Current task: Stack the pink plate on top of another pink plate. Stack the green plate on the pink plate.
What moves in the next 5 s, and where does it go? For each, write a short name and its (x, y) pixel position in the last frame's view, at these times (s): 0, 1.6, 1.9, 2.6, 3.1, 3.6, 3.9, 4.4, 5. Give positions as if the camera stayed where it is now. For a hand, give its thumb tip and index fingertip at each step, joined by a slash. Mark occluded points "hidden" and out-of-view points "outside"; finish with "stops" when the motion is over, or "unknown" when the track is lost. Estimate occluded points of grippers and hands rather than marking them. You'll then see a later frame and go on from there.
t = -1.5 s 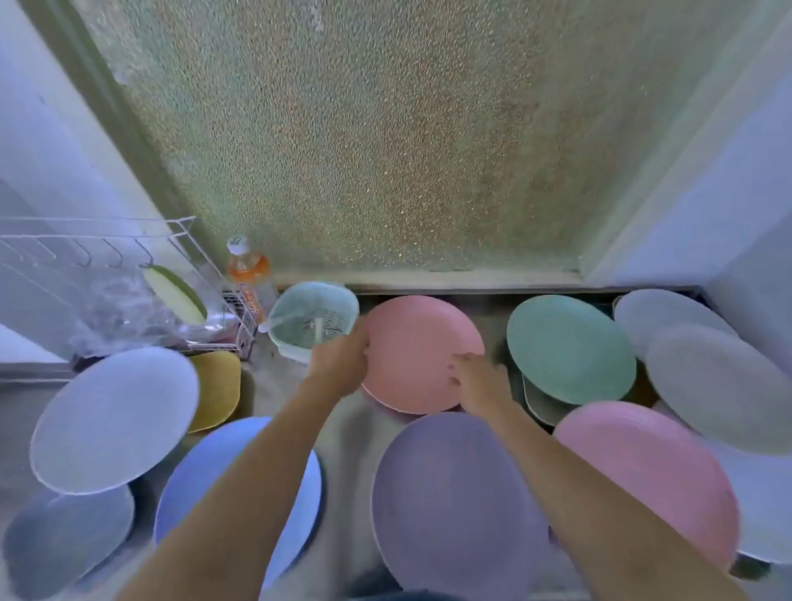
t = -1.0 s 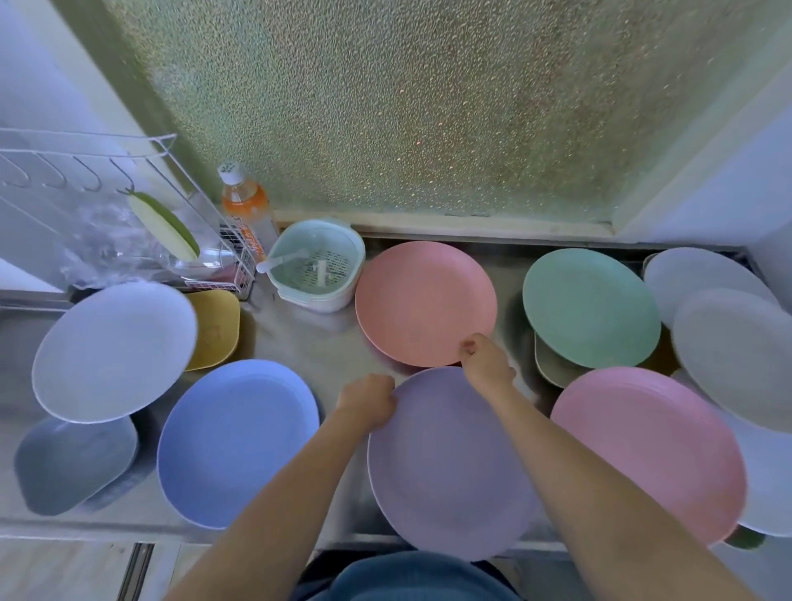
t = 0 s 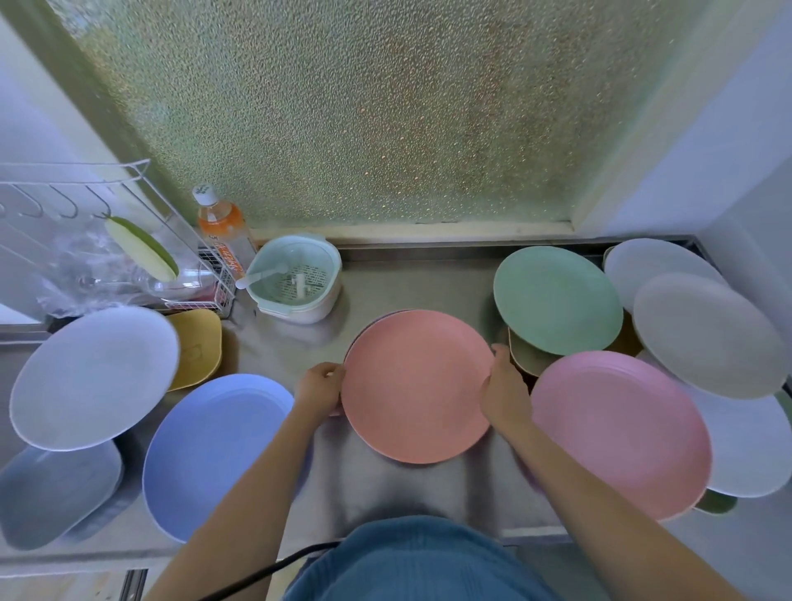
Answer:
large salmon-pink round plate: (418, 385) (387, 454) stops
pink round plate: (621, 432) (621, 437) (613, 432) (435, 384) (423, 393) stops
green round plate: (558, 301) (558, 301) (558, 301) (558, 301) (558, 301) (558, 301) (558, 301) (557, 297) (424, 365)
left hand: (342, 371)/(350, 375) (340, 396)/(350, 366) (339, 402)/(349, 371) (344, 401)/(350, 375) (347, 397)/(353, 375) (346, 376)/(335, 365) (353, 365)/(338, 366) (353, 382)/(344, 394) (352, 375)/(345, 392)
right hand: (497, 378)/(493, 347) (532, 430)/(539, 403) (530, 431)/(533, 396) (419, 456)/(389, 424) (399, 452)/(377, 421) (406, 425)/(397, 395) (517, 355)/(522, 322) (539, 341)/(538, 336) (458, 432)/(441, 429)

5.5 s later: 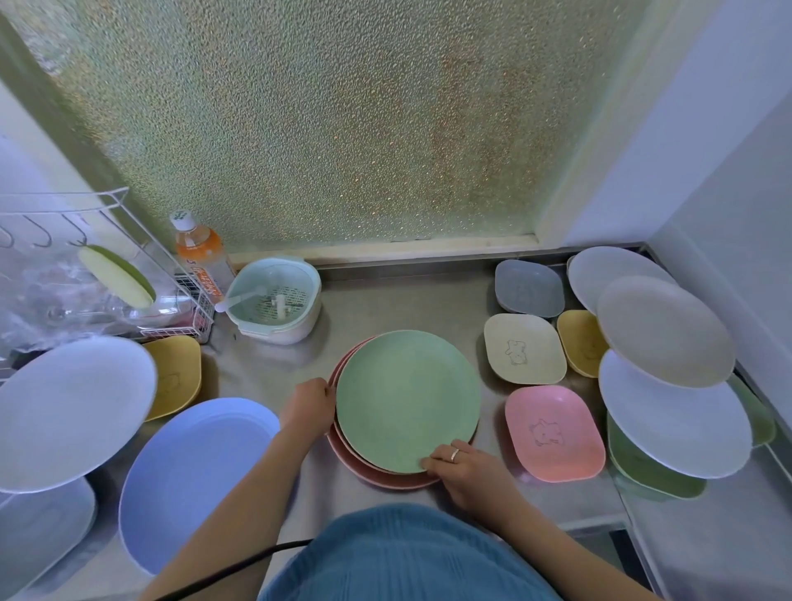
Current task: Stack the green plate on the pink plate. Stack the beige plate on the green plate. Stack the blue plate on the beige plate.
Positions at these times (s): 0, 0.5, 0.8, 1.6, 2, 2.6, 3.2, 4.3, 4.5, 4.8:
green round plate: (408, 400) (403, 400) (406, 399) (414, 385) (414, 385) (414, 385) hidden hidden hidden hidden
beige round plate: (666, 332) (666, 332) (666, 332) (673, 322) (575, 310) (412, 386) (400, 400) stops
blue round plate: (200, 483) (200, 483) (200, 483) (200, 483) (200, 483) (200, 483) (200, 483) (227, 478) (227, 476) (233, 462)
left hand: (327, 386)/(325, 407) (331, 386)/(323, 400) (358, 368)/(346, 367) (556, 351)/(550, 343) (515, 299)/(503, 313) (343, 386)/(349, 401) (332, 404)/(330, 388) (139, 537)/(146, 530) (124, 523)/(116, 524) (138, 506)/(142, 525)
right hand: (443, 478)/(423, 469) (422, 468)/(416, 465) (444, 447)/(435, 439) (649, 379)/(641, 368) (572, 388)/(554, 365) (470, 386)/(472, 351) (466, 391)/(466, 358) (313, 503)/(303, 506) (305, 488)/(302, 497) (294, 454)/(286, 468)

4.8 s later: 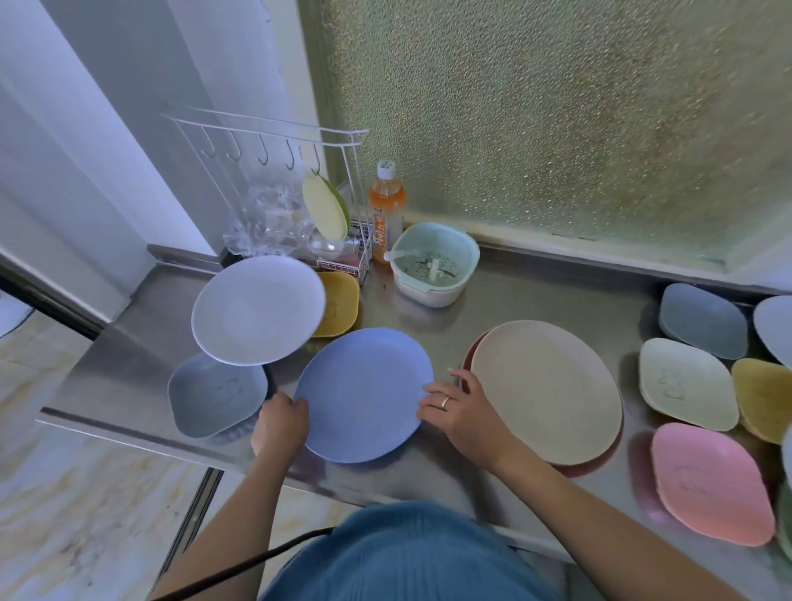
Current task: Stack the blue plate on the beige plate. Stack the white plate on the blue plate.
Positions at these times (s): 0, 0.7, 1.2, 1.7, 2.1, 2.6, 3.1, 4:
blue round plate: (365, 395) (528, 379) (533, 394) (531, 393) (529, 393) (525, 389) (528, 394) (523, 401)
left hand: (297, 403)/(295, 419) (468, 353)/(460, 372) (476, 370)/(464, 387) (475, 364)/(463, 383) (474, 363)/(471, 368) (472, 363)/(470, 360) (472, 365)/(473, 372) (478, 367)/(473, 378)
right hand: (437, 406)/(425, 416) (613, 446)/(592, 434) (619, 453)/(607, 444) (626, 437)/(596, 426) (620, 413)/(624, 380) (616, 415)/(624, 378) (622, 415)/(627, 379) (773, 487)/outside

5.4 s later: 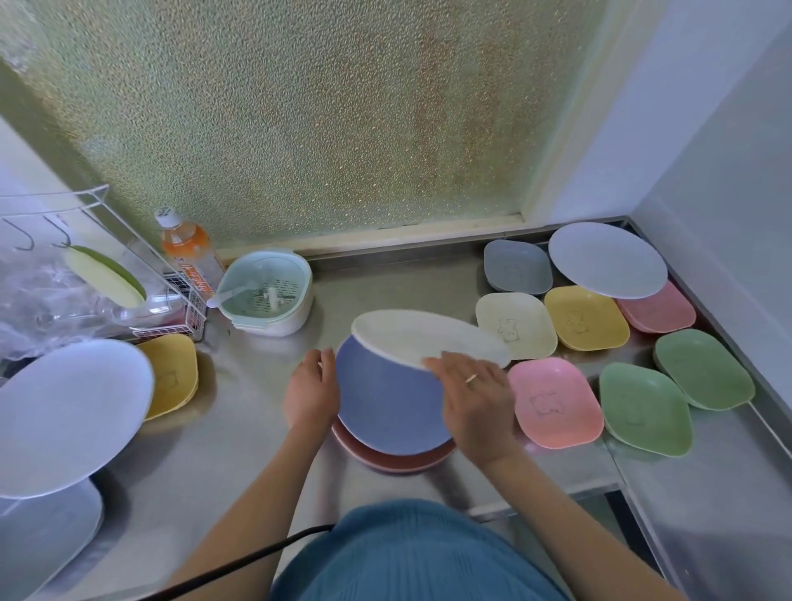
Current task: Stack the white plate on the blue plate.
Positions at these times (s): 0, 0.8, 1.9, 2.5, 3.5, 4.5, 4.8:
white round plate: (429, 341) (402, 383) (394, 380) (394, 380) (394, 380) hidden hidden
white round plate: (608, 260) (608, 260) (611, 255) (586, 255) (405, 373) stops
white round plate: (66, 418) (66, 418) (66, 418) (66, 418) (66, 418) (66, 418) (83, 414)
left hand: (323, 349)/(328, 370) (336, 370)/(326, 346) (474, 321)/(461, 302) (480, 301)/(462, 294) (331, 372)/(324, 382) (212, 402)/(218, 409) (114, 436)/(132, 446)
right hand: (459, 370)/(431, 355) (408, 431)/(399, 396) (600, 295)/(597, 272) (603, 301)/(586, 282) (468, 445)/(431, 418) (396, 370)/(384, 337) (324, 397)/(301, 369)

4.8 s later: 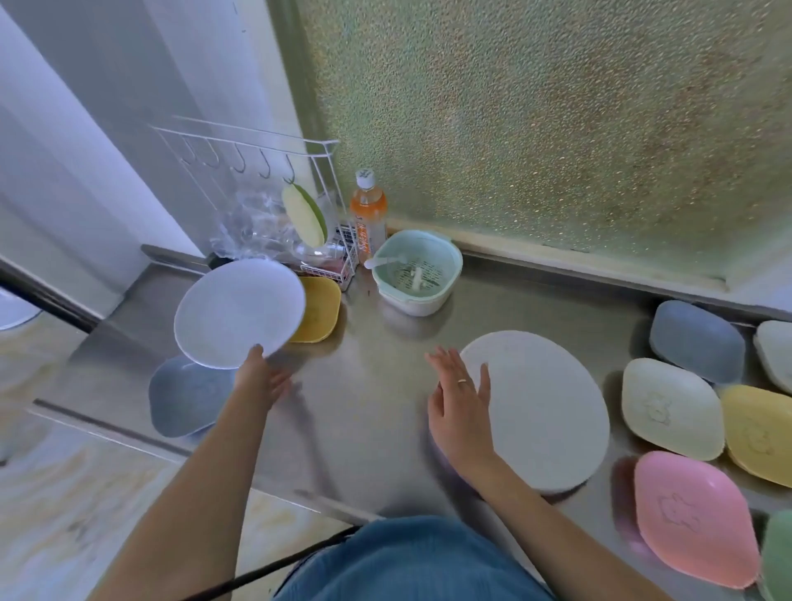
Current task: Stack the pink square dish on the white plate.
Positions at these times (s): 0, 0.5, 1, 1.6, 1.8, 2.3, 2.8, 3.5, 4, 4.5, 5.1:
large salmon-pink round plate: (511, 499) (511, 499) (511, 499) (511, 499) (511, 499) (511, 499) (511, 499) (511, 499) (511, 499) (475, 481) (480, 481)
white round plate: (240, 313) (251, 316) (322, 321) (511, 387) (510, 398) (513, 407) (520, 410) (520, 410) (520, 410) (532, 346) (489, 333)
pink square dish: (695, 518) (695, 518) (695, 518) (695, 518) (695, 518) (695, 518) (702, 519) (673, 474) (535, 410) (528, 405) (493, 395)
left hand: (266, 345)/(271, 357) (258, 356)/(252, 348) (288, 381)/(289, 365) (451, 369)/(442, 406) (455, 381)/(440, 415) (460, 390)/(439, 419) (453, 379)/(440, 418) (451, 381)/(437, 418) (452, 382)/(442, 421) (453, 382)/(442, 422) (428, 391)/(428, 379)
right hand: (440, 392)/(428, 357) (431, 391)/(419, 357) (428, 334)/(420, 323) (603, 399)/(610, 389) (602, 408)/(611, 398) (603, 413)/(612, 399) (643, 463)/(653, 466) (634, 480)/(637, 470) (541, 458)/(514, 436) (521, 458)/(504, 437) (570, 409)/(577, 385)

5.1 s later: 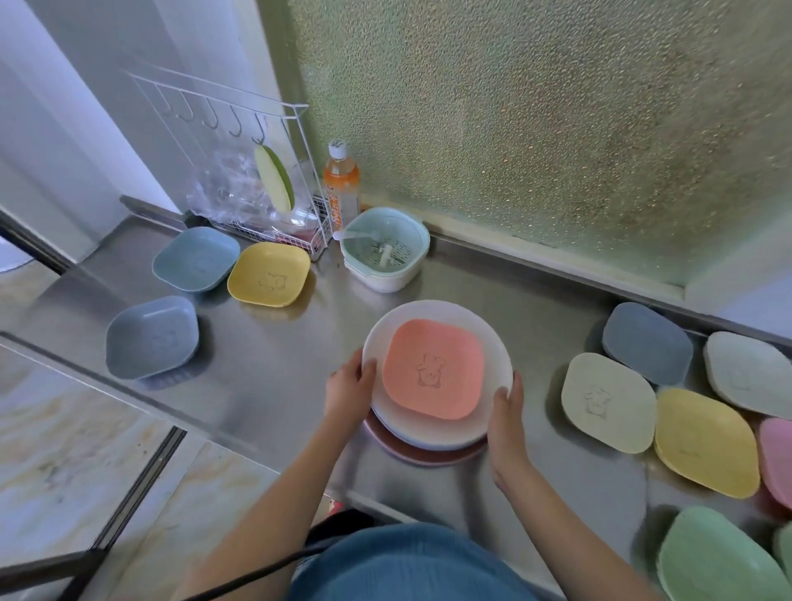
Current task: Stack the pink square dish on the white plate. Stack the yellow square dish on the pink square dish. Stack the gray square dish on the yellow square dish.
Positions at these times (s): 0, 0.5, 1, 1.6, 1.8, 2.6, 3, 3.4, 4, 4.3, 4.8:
large salmon-pink round plate: (421, 455) (363, 432) stops
white round plate: (438, 311) (354, 403) stops
pink square dish: (433, 369) (383, 351) (383, 351) (383, 351) (383, 351) hidden hidden hidden hidden hidden hidden
yellow square dish: (269, 274) (269, 274) (255, 270) (244, 274) (271, 258) (379, 363) (349, 377) (349, 377) hidden hidden hidden
gray square dish: (152, 337) (152, 337) (144, 335) (175, 322) (195, 305) (329, 300) (317, 304) (352, 323) (323, 320) (257, 307) (257, 307)
light blue square dish: (196, 259) (196, 259) (196, 259) (196, 259) (196, 259) (196, 259) (196, 259) (196, 259) (200, 268) (234, 257) (346, 282)
left hand: (370, 360)/(375, 350) (283, 349)/(284, 344) (120, 359)/(99, 348) (138, 341)/(142, 329) (164, 321)/(172, 304) (307, 302)/(322, 284) (313, 305)/(327, 287) (229, 274)/(219, 264) (206, 299)/(217, 291) (218, 286)/(231, 275) (309, 327)/(325, 317)
right hand: (504, 389)/(517, 370) (419, 346)/(436, 317) (264, 315)/(259, 284) (276, 294)/(264, 288) (304, 301)/(293, 291) (397, 393)/(394, 385) (392, 330)/(400, 319) (435, 351)/(441, 336) (425, 346)/(454, 316) (387, 309)/(413, 289) (376, 285)/(378, 289)

